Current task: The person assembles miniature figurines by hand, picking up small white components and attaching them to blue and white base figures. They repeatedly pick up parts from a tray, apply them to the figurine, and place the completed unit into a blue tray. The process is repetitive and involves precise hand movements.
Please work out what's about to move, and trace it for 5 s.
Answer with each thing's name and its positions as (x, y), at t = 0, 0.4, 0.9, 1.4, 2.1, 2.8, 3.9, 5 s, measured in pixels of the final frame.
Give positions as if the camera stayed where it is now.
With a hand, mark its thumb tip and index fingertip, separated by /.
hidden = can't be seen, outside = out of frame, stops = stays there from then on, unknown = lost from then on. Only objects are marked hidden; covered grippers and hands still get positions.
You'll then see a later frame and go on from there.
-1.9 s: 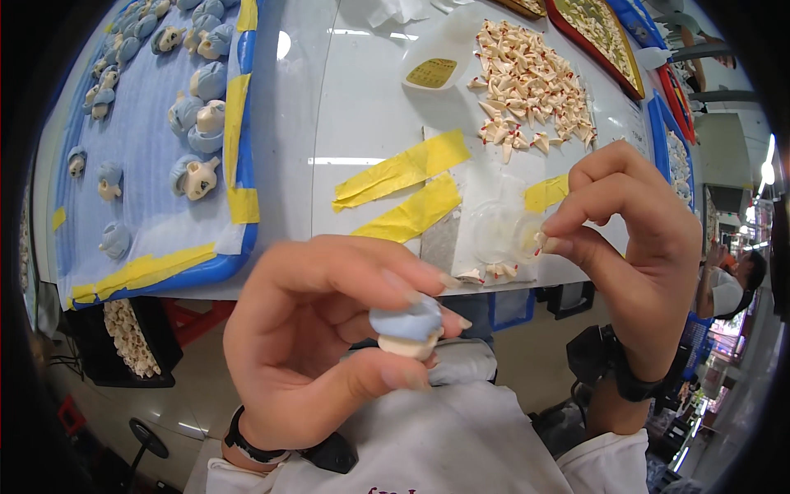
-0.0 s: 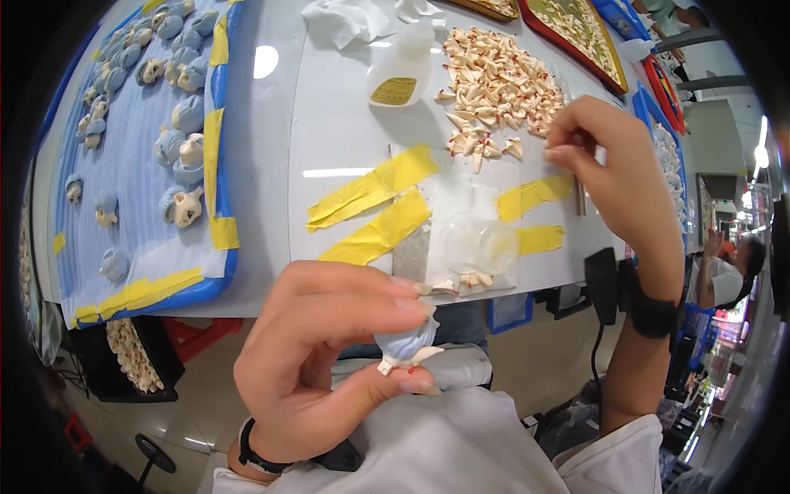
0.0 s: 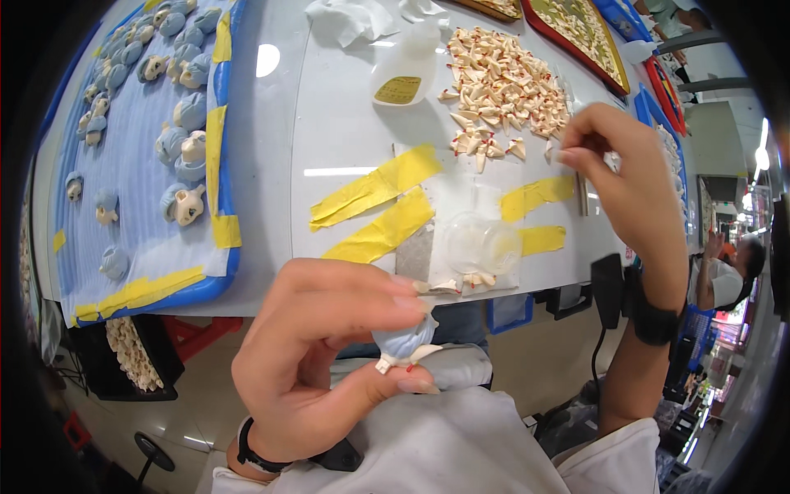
blue-haired figurine head: (404, 338) (392, 339) (409, 356) (411, 340) (429, 375) (680, 232) hidden hidden
blue-haired figurine head: (114, 262) (114, 262) (114, 262) (114, 262) (114, 262) (114, 262) (267, 304) (353, 331)
small white red-tipped ear piece: (423, 354) (404, 358) (383, 350) (388, 364) (395, 384) hidden hidden hidden
small white red-tipped ear piece: (557, 151) (597, 249) (521, 246) (547, 298) (458, 375) hidden hidden hidden
small white red-tipped ear piece: hidden hidden hidden hidden hidden hidden (609, 192) (639, 255)
left hand: (442, 390)/(393, 305) (449, 391)/(380, 272) (434, 399)/(410, 336) (450, 403)/(407, 287) (451, 436)/(405, 334) (86, 227)/(73, 182) (273, 354)/(248, 277) (349, 362)/(343, 330)
right hand: (575, 159)/(577, 147) (616, 250)/(614, 229) (551, 242)/(560, 236) (544, 298)/(564, 295) (475, 353)/(490, 367) (676, 235)/(674, 217) (622, 198)/(629, 192) (645, 264)/(631, 235)

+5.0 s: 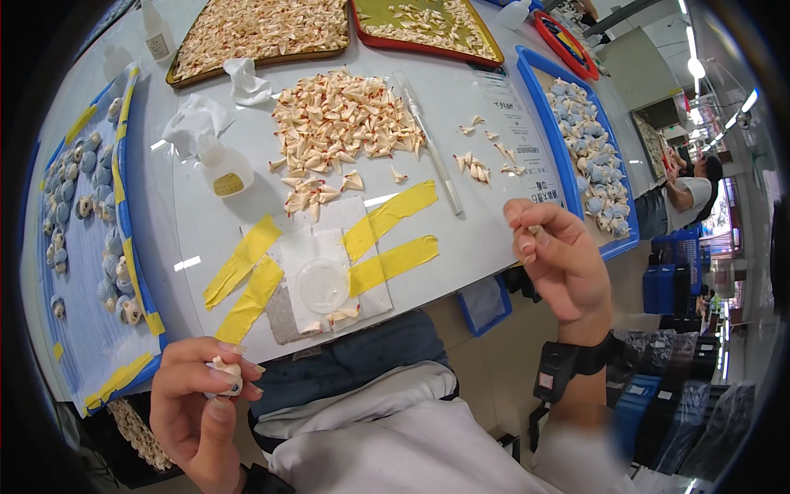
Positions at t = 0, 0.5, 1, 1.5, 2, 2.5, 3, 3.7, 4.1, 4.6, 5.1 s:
blue-haired figurine head: (225, 378) (231, 382) (262, 388) (260, 394) (264, 382) (323, 394) (307, 387) (286, 376) (286, 386) (289, 391) (290, 378)
small white red-tipped ear piece: (533, 230) (517, 252) (516, 198) (358, 283) (337, 290) (340, 419) (309, 407) (271, 389) (253, 394) (249, 398) (246, 385)
small white red-tipped ear piece: (399, 175) (399, 175) (399, 175) (399, 175) (399, 175) (399, 175) (399, 175) (398, 186) (418, 249) (337, 277) (333, 300)
left hand: (224, 399)/(224, 378) (234, 407)/(227, 381) (268, 417)/(236, 360) (217, 405)/(222, 355) (259, 406)/(242, 352) (329, 422)/(288, 366) (345, 415)/(301, 381) (324, 408)/(254, 350) (318, 427)/(255, 358) (301, 433)/(264, 391) (293, 435)/(261, 345)
right hand: (544, 236)/(518, 212) (528, 243)/(512, 240) (526, 191)/(519, 182) (385, 271)/(374, 254) (361, 276)/(338, 261) (342, 403)/(358, 394) (339, 383)/(338, 404) (422, 178)/(425, 167) (449, 248)/(438, 228) (376, 275)/(369, 261) (358, 299)/(362, 283)

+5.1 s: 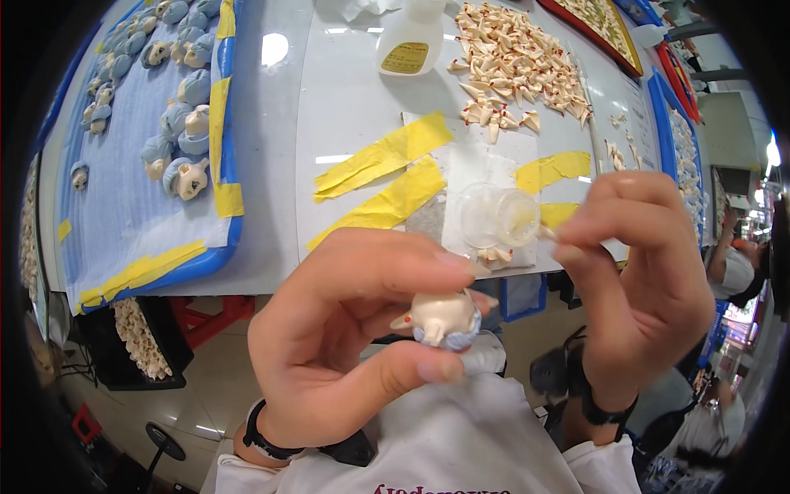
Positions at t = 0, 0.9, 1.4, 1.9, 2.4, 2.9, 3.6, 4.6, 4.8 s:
blue-haired figurine head: (444, 319) (665, 244) (684, 235) hidden hidden hidden hidden hidden hidden
blue-haired figurine head: (157, 157) (157, 157) (157, 157) (153, 157) (195, 279) (318, 326) (360, 321) (406, 324) (430, 337)
small white red-tipped ear piece: hidden hidden hidden (630, 176) (671, 236) (643, 198) (636, 200) (524, 227) (478, 372)
left hand: (486, 404)/(433, 265) (502, 343)/(526, 321) (165, 191)/(169, 143) (155, 198)/(143, 177) (274, 347)/(204, 230) (365, 391)/(319, 279) (374, 376)/(372, 284) (434, 405)/(398, 278) (472, 413)/(433, 295)
right hand: (550, 243)/(579, 226) (519, 367)/(528, 273) (683, 239)/(683, 220) (642, 186)/(646, 175) (667, 246)/(676, 227) (644, 204)/(649, 195) (634, 203)/(639, 194) (536, 225)/(554, 211) (493, 322)/(522, 331)

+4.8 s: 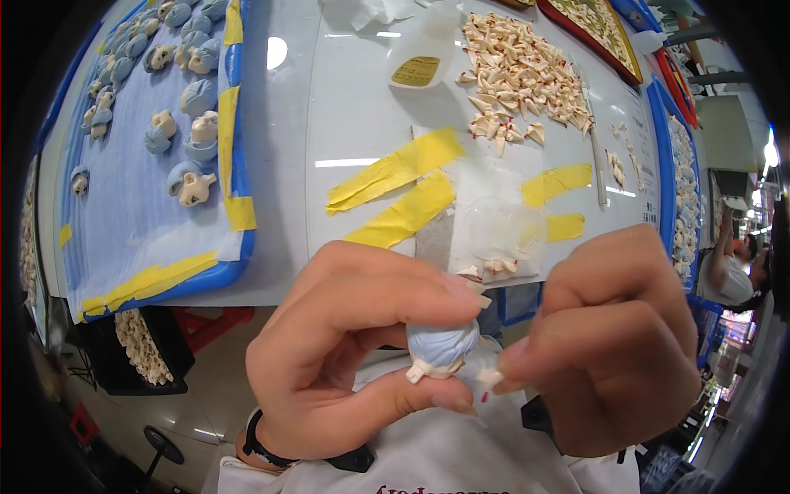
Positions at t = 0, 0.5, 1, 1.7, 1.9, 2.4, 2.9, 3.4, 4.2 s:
blue-haired figurine head: (441, 346) (420, 329) (394, 309) (424, 335) (431, 354) (428, 355) (409, 337) (421, 334) (388, 315)
small white red-tipped ear piece: (489, 379) (450, 351) (414, 323) (417, 361) (419, 382) (412, 380) (384, 354) (413, 352) hidden
small white red-tipped ear piece: (535, 133) (535, 133) (535, 133) (536, 137) (536, 140) (625, 164) (610, 222) (588, 220) (546, 233)
left hand: (482, 418)/(447, 307) (456, 372)/(443, 326) (423, 353)/(390, 270) (448, 381)/(425, 283) (470, 430)/(424, 284) (470, 461)/(422, 290) (465, 381)/(407, 290) (465, 390)/(416, 283) (450, 422)/(401, 345)
right hand: (502, 331)/(532, 341) (483, 337)/(489, 353) (602, 163)/(603, 135) (567, 142)/(566, 127) (564, 140)/(564, 132) (644, 182)/(635, 156) (617, 228)/(630, 214) (600, 226)/(610, 212) (561, 238)/(581, 229)

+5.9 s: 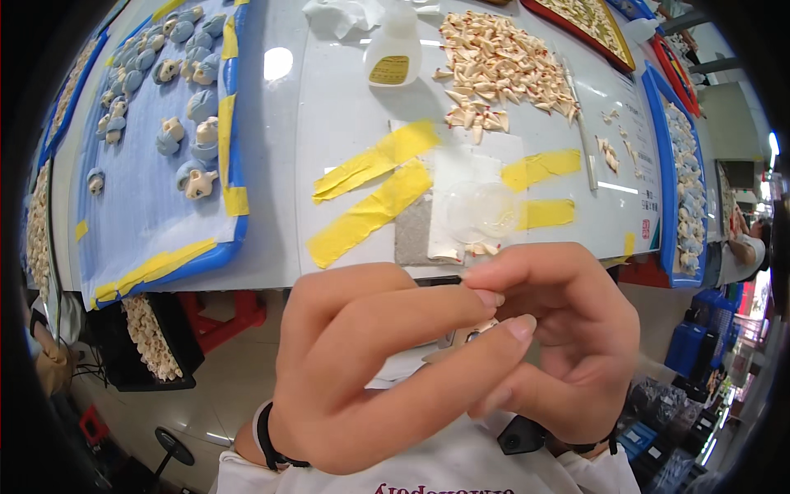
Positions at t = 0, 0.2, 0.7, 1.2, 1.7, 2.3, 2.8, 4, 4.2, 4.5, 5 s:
blue-haired figurine head: (475, 333) (533, 329) (529, 346) (689, 237) hidden hidden hidden hidden hidden hidden hidden
blue-haired figurine head: (195, 179) (195, 179) (195, 179) (195, 179) (195, 179) (116, 249) (382, 302) (438, 315) (439, 328) (448, 345) (392, 306)
small white red-tipped ear piece: hidden hidden hidden hidden (634, 170) (667, 196) (600, 203) (508, 219) (497, 348) (472, 351) (419, 315)
left hand: (486, 373)/(493, 322) (503, 374)/(492, 324) (484, 369)/(482, 338) (151, 213)/(154, 160) (158, 199)/(153, 151) (139, 298)/(114, 248) (397, 352)/(353, 240) (444, 387)/(422, 270) (461, 408)/(434, 285) (465, 398)/(444, 317) (453, 366)/(386, 268)
right hand: (497, 414)/(517, 270) (560, 406)/(530, 264) (533, 428)/(546, 299) (690, 244)/(688, 226) (663, 194)/(664, 173) (669, 202)/(673, 199) (607, 209)/(615, 192) (544, 226)/(558, 203) (503, 350)/(552, 314) (465, 357)/(507, 345) (637, 186)/(656, 174)

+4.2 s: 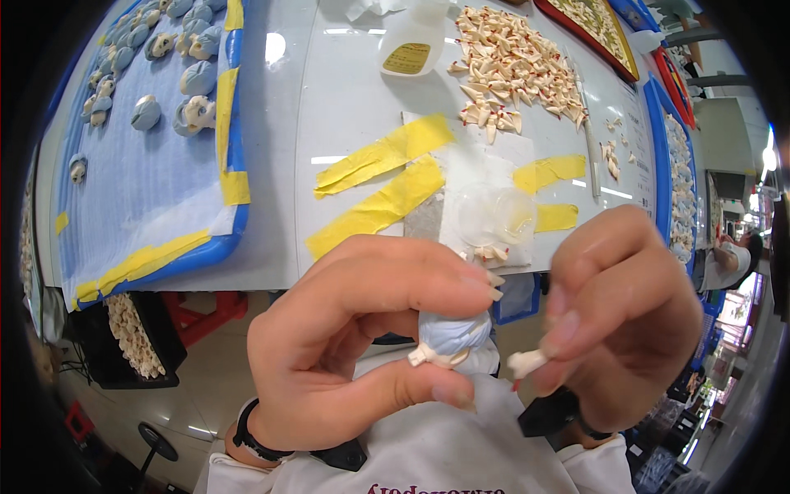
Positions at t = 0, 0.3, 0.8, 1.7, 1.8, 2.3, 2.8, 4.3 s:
blue-haired figurine head: (451, 337) (460, 354) (406, 312) (381, 301) (379, 301) (379, 317) (399, 335) (419, 318)
small white red-tipped ear piece: (526, 363) (492, 364) (433, 324) (403, 317) (403, 317) (382, 338) (403, 350) hidden
small white red-tipped ear piece: hidden hidden hidden (634, 118) (659, 147) (706, 267) (679, 285) (527, 220)
left hand: (481, 422)/(451, 293) (477, 408)/(459, 327) (465, 375)/(399, 273) (421, 357)/(381, 259) (433, 369)/(366, 257) (430, 407)/(351, 248) (456, 413)/(383, 280) (456, 415)/(423, 307)
right hand: (523, 361)/(573, 325) (478, 367)/(525, 356) (645, 196)/(663, 186) (649, 120)/(642, 115) (677, 154)/(667, 144) (711, 271)/(707, 259) (689, 289)/(681, 279) (553, 228)/(564, 218)

